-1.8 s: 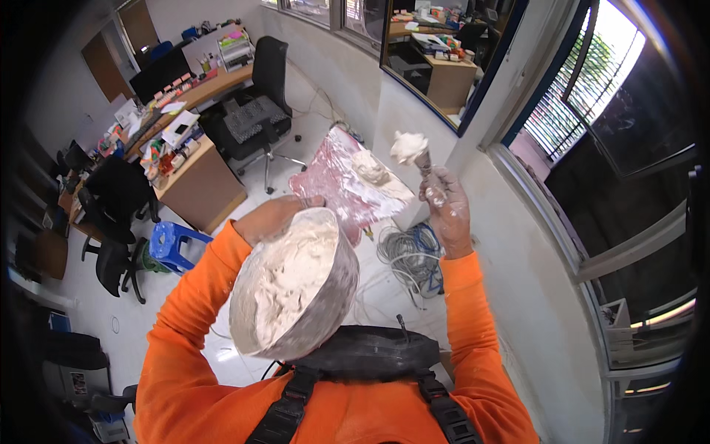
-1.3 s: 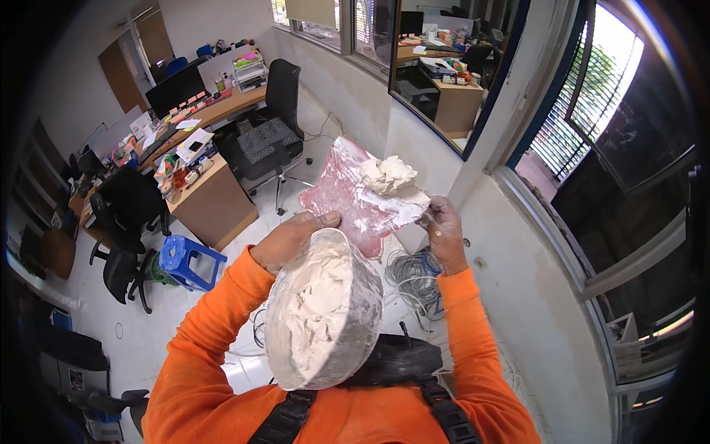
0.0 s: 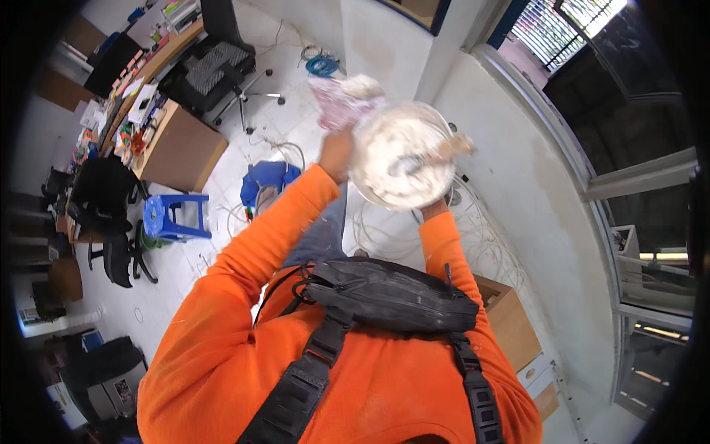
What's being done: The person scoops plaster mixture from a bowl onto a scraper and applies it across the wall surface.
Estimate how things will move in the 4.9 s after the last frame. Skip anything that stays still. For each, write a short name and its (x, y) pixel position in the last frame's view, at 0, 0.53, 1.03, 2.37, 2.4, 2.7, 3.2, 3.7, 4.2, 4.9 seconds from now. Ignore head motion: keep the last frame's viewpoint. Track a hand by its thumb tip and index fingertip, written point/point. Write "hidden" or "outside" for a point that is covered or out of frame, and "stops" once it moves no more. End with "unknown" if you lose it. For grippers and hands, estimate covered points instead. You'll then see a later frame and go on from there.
white plastic bowl of plaster: (403, 157) (442, 211) (391, 116) (535, 57) (536, 59) (536, 60) (533, 61) (538, 68) (540, 71) (536, 64)
wide pink plastic scraper: (346, 102) (457, 146) (472, 209) (494, 177) (496, 179) (519, 173) (519, 187) (493, 123) (527, 190) (535, 218)
putty knife with wooden handle: (433, 155) (454, 228) (397, 132) (558, 59) (557, 62) (554, 60) (553, 64) (556, 72) (557, 76) (554, 69)
left hand: (365, 143)/(358, 127) (446, 157)/(446, 175) (402, 92)/(400, 106) (522, 52)/(522, 56) (524, 49)/(524, 54) (522, 52)/(525, 56) (519, 50)/(521, 55) (524, 57)/(526, 63) (529, 66)/(531, 73) (524, 54)/(526, 58)
right hand: (423, 155)/(415, 144) (448, 201)/(449, 193) (462, 222)/(472, 224) (487, 182)/(493, 186) (492, 177)/(497, 182) (510, 162)/(517, 168) (514, 182)/(521, 188) (480, 121)/(489, 120) (521, 186)/(526, 189) (533, 215)/(538, 218)

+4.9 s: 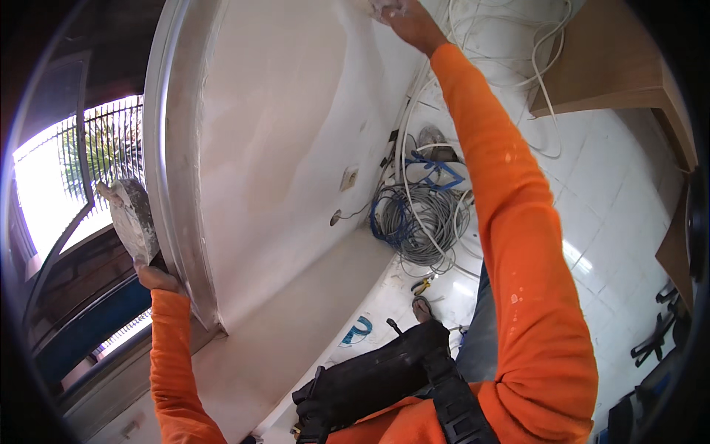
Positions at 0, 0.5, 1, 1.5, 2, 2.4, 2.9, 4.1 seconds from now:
white plastic bowl of plaster: (134, 222) (138, 215) (139, 210) (143, 210) (142, 203) (148, 188) (147, 190) (145, 183)
wide pink plastic scraper: (385, 8) (300, 144) (272, 170) outside (252, 235) (269, 150) (314, 137) (251, 159)
putty knife with wooden handle: (113, 196) (117, 190) (119, 187) (124, 185) (128, 182) (134, 168) (133, 170) (137, 166)
left hand: (138, 257)/(144, 238) (142, 247)/(147, 231) (140, 245)/(148, 230) (141, 248)/(150, 232) (138, 245)/(147, 233) (147, 234)/(149, 225) (148, 240)/(151, 230) (151, 231)/(151, 225)
right hand: (382, 14)/(377, 1) (324, 174)/(320, 156) (293, 203)/(280, 187) outside (275, 263)/(263, 249) (271, 185)/(268, 149) (317, 164)/(309, 136) (274, 185)/(272, 175)

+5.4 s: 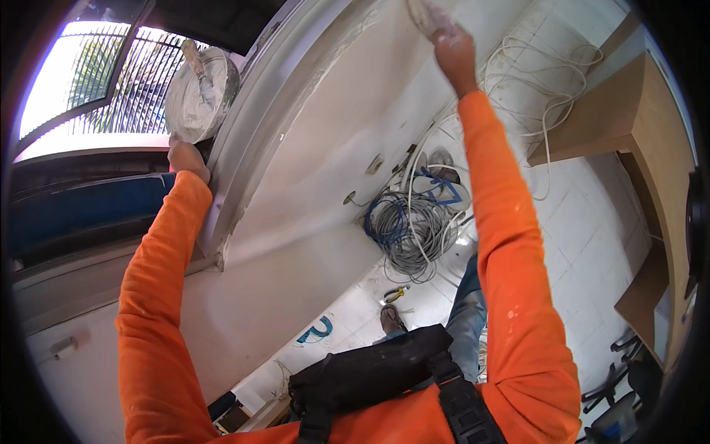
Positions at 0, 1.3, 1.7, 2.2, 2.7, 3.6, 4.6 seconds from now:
white plastic bowl of plaster: (202, 95) (197, 98) (210, 97) (197, 98) (194, 100) (193, 99) (184, 96)
wide pink plastic scraper: (428, 18) (315, 204) (490, 5) (312, 208) (439, 29) (427, 26) (371, 139)
putty knife with wooden handle: (199, 70) (193, 72) (206, 69) (192, 70) (191, 71) (189, 70) (180, 68)
left hand: (174, 142)/(180, 136) (169, 136)/(181, 134) (183, 132)/(192, 132) (170, 132)/(177, 133) (168, 141)/(176, 136) (166, 137)/(172, 140) (161, 140)/(162, 134)
right hand: (442, 30)/(434, 14) (328, 221)/(315, 201) (496, 4)/outside (317, 223)/(304, 203) (445, 39)/(443, 31) (435, 41)/(431, 31) (376, 156)/(370, 141)

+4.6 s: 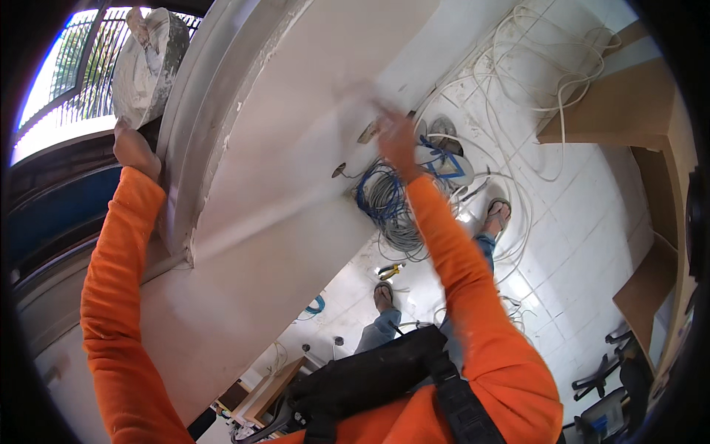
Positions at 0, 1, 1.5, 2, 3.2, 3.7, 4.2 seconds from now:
white plastic bowl of plaster: (149, 68) hidden hidden hidden (375, 289) (372, 289) (373, 282)
wide pink plastic scraper: (372, 103) (313, 191) (326, 214) (447, 169) (248, 180) (303, 161) (283, 219)
putty knife with wooden handle: (143, 38) hidden hidden hidden (379, 275) (374, 275) (374, 267)
left hand: (123, 122)/(127, 113) (162, 95)/(157, 84) (175, 83)/(170, 74) (123, 121)/(126, 123) (350, 302)/(361, 292) stops
right hand: (377, 124)/(370, 106) (334, 201)/(331, 189) (343, 230)/(340, 223) (469, 169)/(456, 164) (273, 188)/(239, 195) (318, 171)/(283, 156) (300, 218)/(275, 218)

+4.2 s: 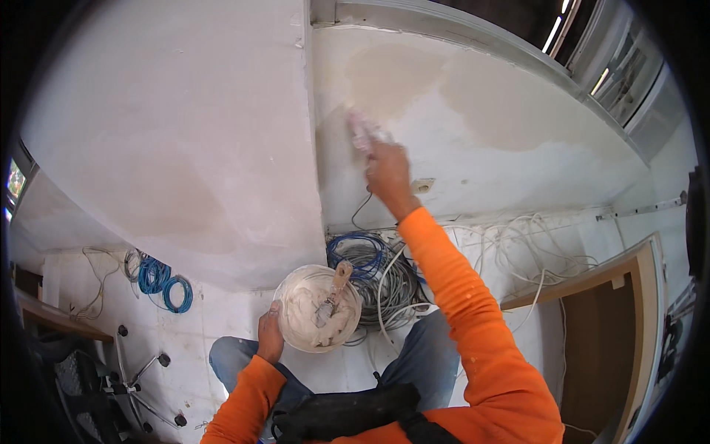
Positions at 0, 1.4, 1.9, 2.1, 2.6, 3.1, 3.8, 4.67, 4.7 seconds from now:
wide pink plastic scraper: (367, 133) (421, 102) (541, 126) (528, 108) (378, 92) (364, 189) (361, 191) (367, 86) (369, 70)
left hand: (273, 302)/(293, 309) (265, 304)/(286, 304) (269, 300)/(289, 299) (268, 302)/(289, 302) (261, 301)/(282, 297) (265, 309)/(284, 308) (265, 310)/(285, 306) stops
right hand: (375, 151)/(366, 123) (414, 119)/(422, 94) (543, 133)/(552, 120) (529, 115)/(535, 100) (387, 118)/(371, 91) (364, 202)/(351, 183) (364, 205)/(348, 189) (383, 109)/(367, 92) (388, 82)/(372, 67)

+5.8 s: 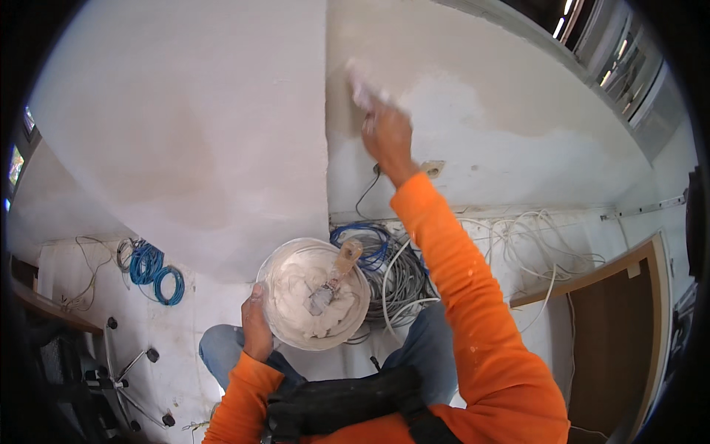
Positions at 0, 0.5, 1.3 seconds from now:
white plastic bowl of plaster: (313, 294) (315, 293) (302, 325)
wide pink plastic scraper: (365, 89) (441, 69) (419, 218)
putty knife with wooden handle: (336, 274) (339, 275) (319, 313)
left hand: (255, 289)/(277, 287) (259, 283)/(280, 282) (260, 318)/(272, 325)
right hand: (374, 111)/(367, 93) (437, 86)/(438, 81) (432, 221)/(423, 215)

